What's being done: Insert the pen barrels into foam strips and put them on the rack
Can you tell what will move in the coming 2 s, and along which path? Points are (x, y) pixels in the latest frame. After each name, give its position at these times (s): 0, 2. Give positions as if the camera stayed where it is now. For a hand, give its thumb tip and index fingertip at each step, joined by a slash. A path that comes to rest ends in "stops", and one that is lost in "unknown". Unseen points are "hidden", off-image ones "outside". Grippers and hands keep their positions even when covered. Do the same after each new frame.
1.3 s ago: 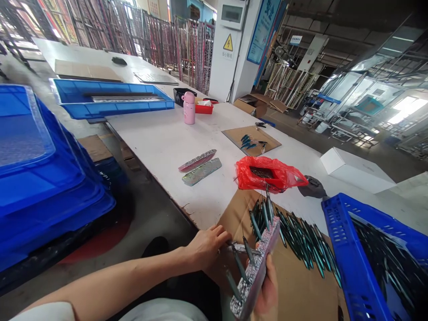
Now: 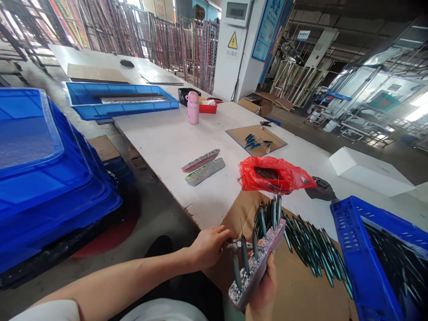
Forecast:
needle-nose pliers: (237, 244) (232, 236)

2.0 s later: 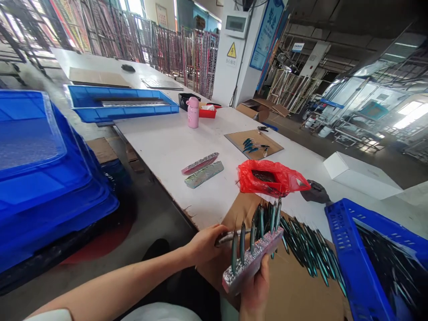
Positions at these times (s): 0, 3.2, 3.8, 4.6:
needle-nose pliers: (230, 236) (219, 200) stops
left hand: (218, 246)/(230, 236) (256, 213)/(257, 211) (263, 224)/(252, 206) (266, 235)/(249, 206)

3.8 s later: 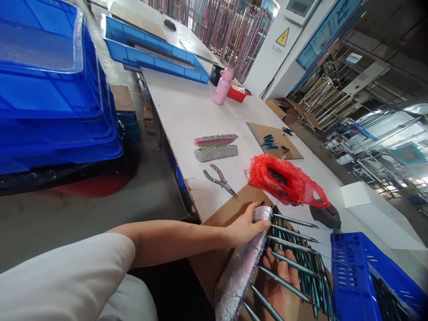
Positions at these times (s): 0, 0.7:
left hand: (270, 227)/(258, 203) (269, 241)/(255, 201)

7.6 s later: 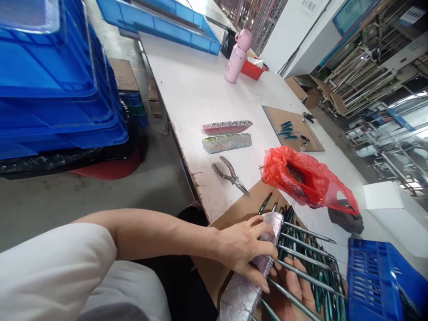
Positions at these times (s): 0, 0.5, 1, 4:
pink silver foam strip with pen barrels: (254, 270) (254, 260) (253, 264) (253, 267)
left hand: (269, 296)/(277, 259) (243, 226)/(257, 218) unknown
right hand: (291, 274)/(297, 264) (286, 267)/(293, 255) (288, 267)/(294, 257) (286, 269)/(293, 261)

